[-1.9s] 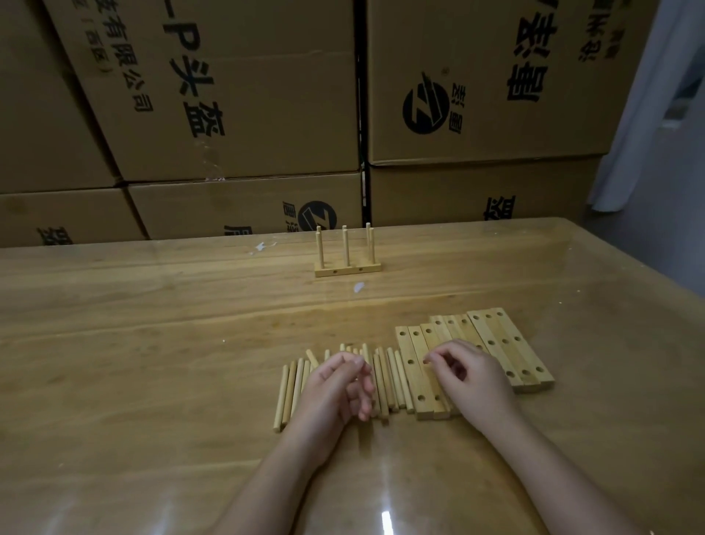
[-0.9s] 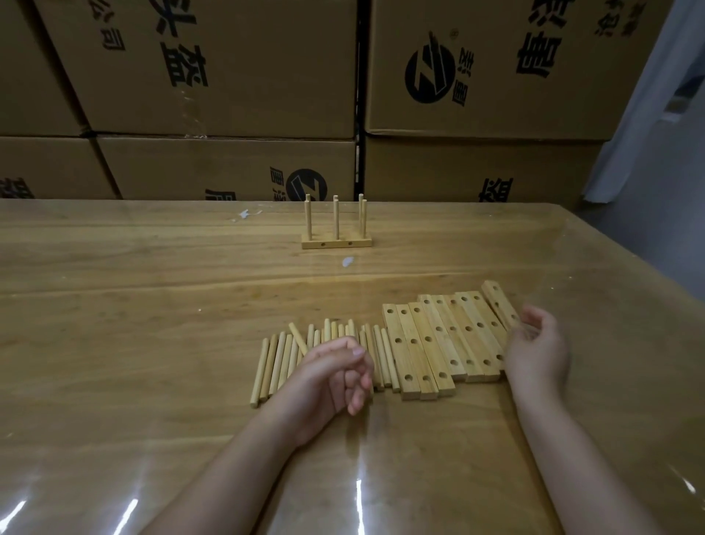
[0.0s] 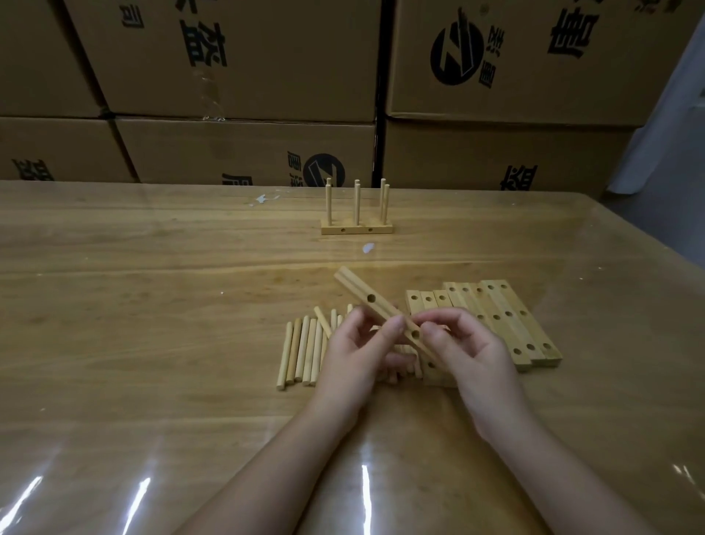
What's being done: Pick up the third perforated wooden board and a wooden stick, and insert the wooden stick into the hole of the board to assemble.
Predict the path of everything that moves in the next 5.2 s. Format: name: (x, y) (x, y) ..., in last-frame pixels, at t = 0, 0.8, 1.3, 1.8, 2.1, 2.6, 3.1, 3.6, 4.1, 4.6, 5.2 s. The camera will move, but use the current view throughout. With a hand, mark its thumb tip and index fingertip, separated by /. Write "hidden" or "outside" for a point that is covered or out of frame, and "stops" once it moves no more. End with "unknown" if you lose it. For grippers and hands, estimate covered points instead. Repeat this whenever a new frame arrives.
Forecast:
perforated wooden board: (392, 317) (327, 296) (339, 296) (349, 301) (360, 305) (363, 305) (364, 306) (383, 302) (396, 306) stops
round wooden stick: hidden hidden hidden (394, 346) (409, 313) (422, 313) (429, 315) (452, 301) (453, 297) (456, 296) (460, 296)
round wooden stick: hidden hidden hidden (379, 322) (396, 329) (396, 329) (398, 309) (406, 312) stops
left hand: (403, 321)/(402, 305) (324, 290)/(354, 306) (330, 289)/(363, 311) (337, 293)/(369, 314) (350, 298)/(380, 320) (350, 298)/(379, 322) (354, 299)/(378, 320) (374, 302)/(395, 295) (381, 313)/(401, 303) (383, 317)/(401, 296) (385, 320)/(401, 296)
right hand: (423, 329)/(417, 321) (393, 363)/(398, 329) (370, 371)/(368, 337) (394, 354)/(387, 332) (425, 322)/(435, 289) (444, 305)/(464, 280) (422, 319)/(415, 299) (449, 302)/(438, 294) (452, 296)/(442, 286) (449, 295)/(450, 284) (454, 294)/(451, 284)

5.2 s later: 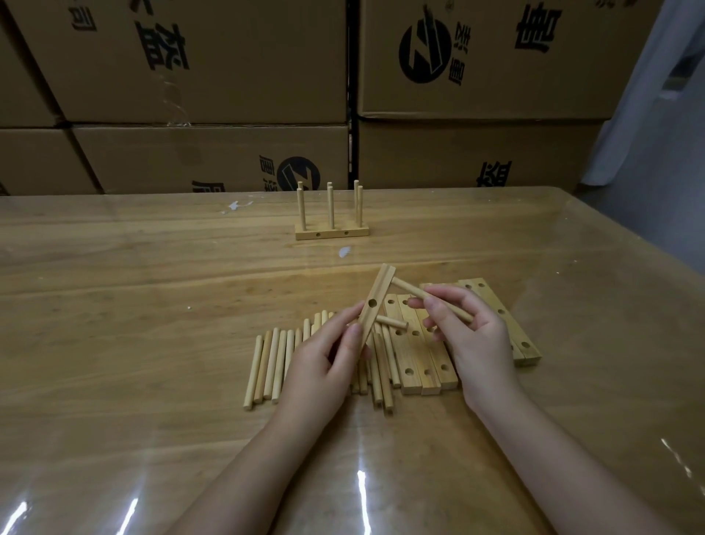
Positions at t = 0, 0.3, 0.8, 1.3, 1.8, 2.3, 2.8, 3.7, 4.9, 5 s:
perforated wooden board: (369, 315) (367, 317) (370, 319) (372, 321) (368, 320) (352, 315) (352, 316) (354, 318) (324, 315) (325, 315)
round wooden stick: (433, 300) (427, 304) (430, 306) (432, 307) (429, 305) (415, 289) (413, 291) (416, 295) (352, 247) (354, 247)
left hand: (357, 329)/(371, 304) (354, 330)/(371, 306) (357, 333)/(372, 307) (362, 336)/(372, 306) (356, 330)/(370, 309) (342, 324)/(354, 302) (343, 327)/(353, 299) (349, 329)/(355, 297) (308, 308)/(323, 293) (308, 308)/(324, 294)
right hand: (427, 298)/(423, 288) (420, 304)/(415, 293) (422, 304)/(416, 295) (422, 304)/(416, 297) (420, 305)/(420, 287) (434, 298)/(431, 290) (442, 297)/(433, 300) (446, 301)/(436, 306) (398, 326)/(385, 323) (393, 333)/(381, 328)

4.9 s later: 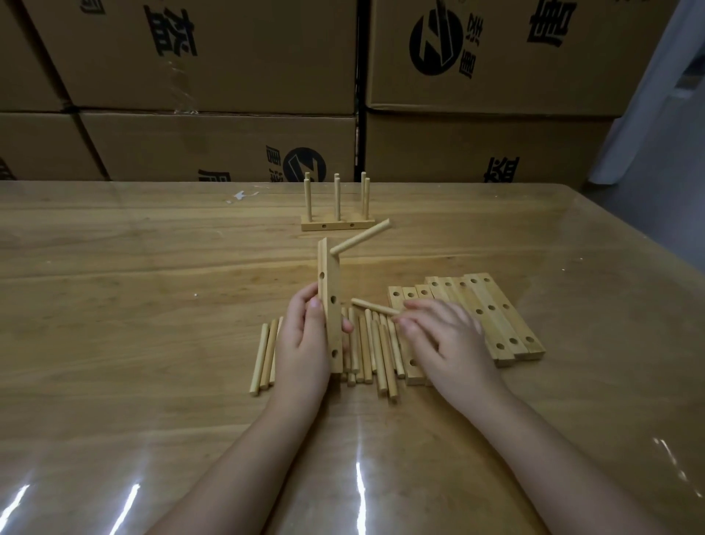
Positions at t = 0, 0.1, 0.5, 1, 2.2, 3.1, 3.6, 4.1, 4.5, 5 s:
perforated wooden board: (332, 304) (332, 305) (335, 306) (335, 305) (333, 307) (347, 313) (353, 309) stops
round wooden stick: (360, 237) (363, 237) (370, 242) (372, 242) (362, 239) (386, 251) (388, 242) (398, 245) (403, 250) (403, 252)
round wooden stick: (381, 309) (381, 308) (400, 309) (411, 308) (401, 303) (393, 311) (400, 305) (403, 306) stops
left hand: (315, 297)/(331, 282) (316, 297)/(332, 284) (320, 297)/(336, 284) (319, 297)/(338, 287) (318, 299)/(337, 288) (332, 305)/(351, 298) (350, 308)/(368, 296) (352, 311)/(358, 287) (356, 312)/(349, 281) (354, 312)/(347, 284)
right hand: (404, 318)/(391, 314) (399, 325)/(387, 320) (414, 322)/(410, 311) (425, 304)/(425, 293) (414, 308)/(411, 300) (409, 314)/(405, 306) (419, 309)/(408, 294) stops

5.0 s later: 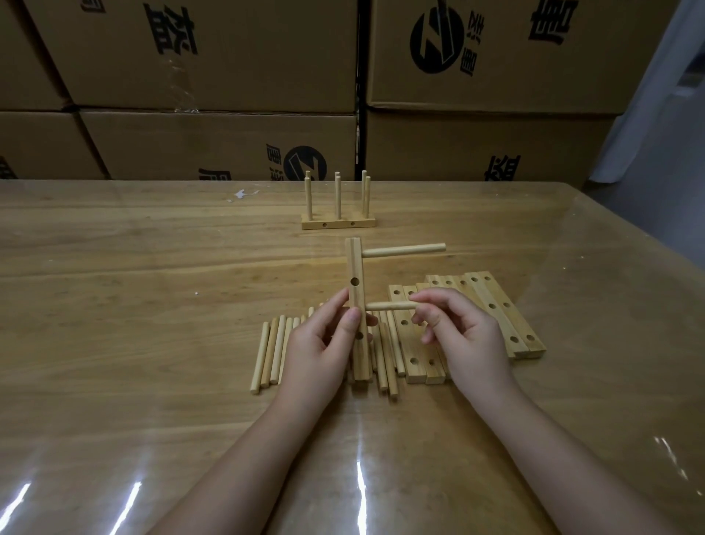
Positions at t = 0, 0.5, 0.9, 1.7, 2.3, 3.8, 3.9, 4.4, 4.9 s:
perforated wooden board: (358, 309) (358, 309) (357, 309) (351, 308) (348, 310) (340, 302) stops
round wooden stick: (403, 250) (405, 251) (404, 251) (396, 253) (396, 256) (364, 231) (356, 228) (361, 229) (365, 231)
round wooden stick: (407, 306) (407, 307) (406, 306) (400, 305) (398, 308) (373, 281) (366, 276) (371, 277) (375, 279)
left hand: (354, 311)/(347, 283) (356, 313)/(349, 282) (354, 309)/(355, 286) (347, 310)/(358, 292) (348, 310)/(357, 291) (328, 298)/(351, 295) stops
right hand: (419, 306)/(409, 297) (420, 306)/(409, 300) (418, 304)/(411, 282) (434, 298)/(428, 311) (429, 301)/(427, 319) (378, 360)/(388, 343) (364, 394)/(366, 340) (366, 387)/(363, 339) (367, 380)/(367, 345)

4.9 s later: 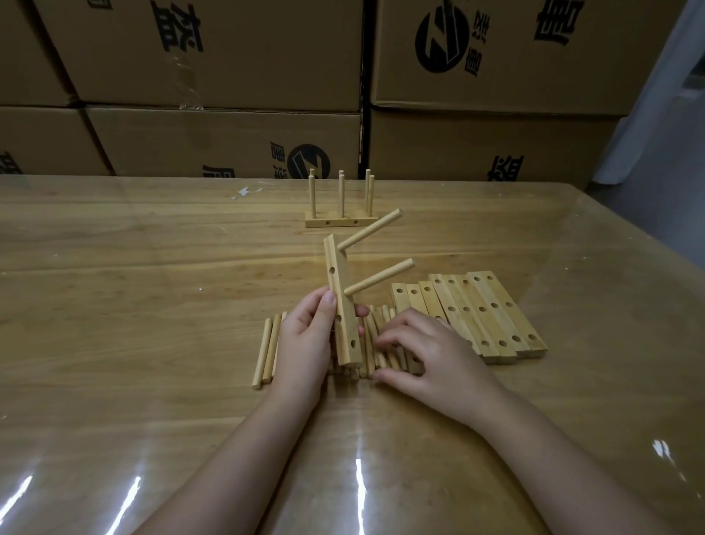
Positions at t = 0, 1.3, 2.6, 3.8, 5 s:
round wooden stick: (369, 229) (330, 220) (343, 222) (346, 222) (323, 211)
round wooden stick: (379, 277) (358, 262) (368, 265) (370, 267) (364, 246)
round wooden stick: (382, 347) (385, 318) (412, 302) (426, 294) (419, 303)
left hand: (331, 293)/(352, 289) (321, 292)/(333, 281) (328, 292)/(339, 281) stops
right hand: (370, 376)/(370, 342) (415, 313)/(396, 305) (419, 303)/(416, 301) (431, 291)/(420, 288) (436, 287)/(426, 298)

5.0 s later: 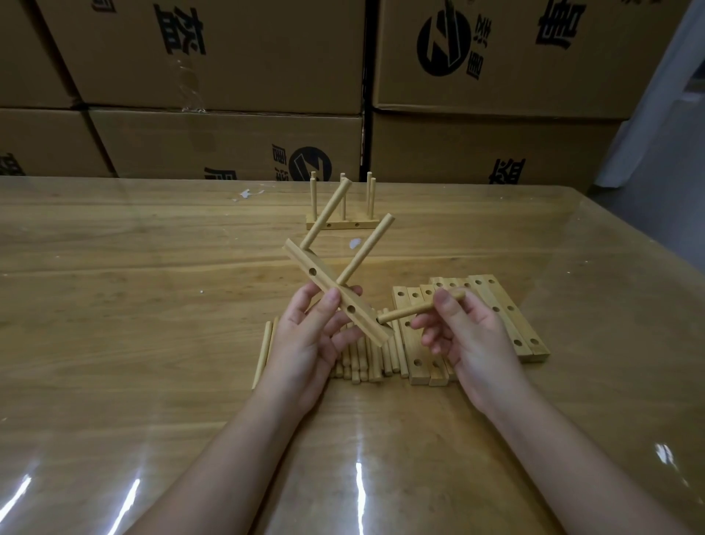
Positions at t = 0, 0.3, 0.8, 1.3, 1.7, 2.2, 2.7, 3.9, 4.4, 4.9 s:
perforated wooden board: (336, 291) (336, 292) (338, 293) (345, 297) (348, 300) (348, 299) (349, 299) (342, 302) (346, 301) (348, 301)
round wooden stick: (325, 214) (325, 214) (333, 222) (352, 236) (361, 240) (364, 240) (369, 241) (344, 239) (356, 241) (373, 230)
round wooden stick: (366, 249) (368, 253) (374, 265) (386, 279) (391, 282) (392, 284) (394, 287) (380, 278) (387, 284) (393, 278)
round wooden stick: (421, 307) (421, 308) (423, 311) (421, 316) (421, 318) (421, 319) (421, 321) (416, 319) (416, 319) (416, 326)
left hand: (338, 295)/(344, 281) (340, 296)/(344, 280) (343, 301)/(346, 277) (351, 307)/(355, 285) (355, 310)/(359, 291) (353, 310)/(359, 290) (356, 309)/(361, 287) (345, 306)/(357, 298) (350, 308)/(360, 297) (350, 298)/(365, 300)
right hand: (438, 291)/(427, 302) (434, 296)/(424, 296) (430, 302)/(428, 303) (424, 308)/(424, 309) (424, 308)/(422, 314) (422, 309)/(424, 317) (421, 306)/(425, 322) (419, 308)/(415, 312) (417, 305)/(416, 315) (417, 312)/(416, 322)

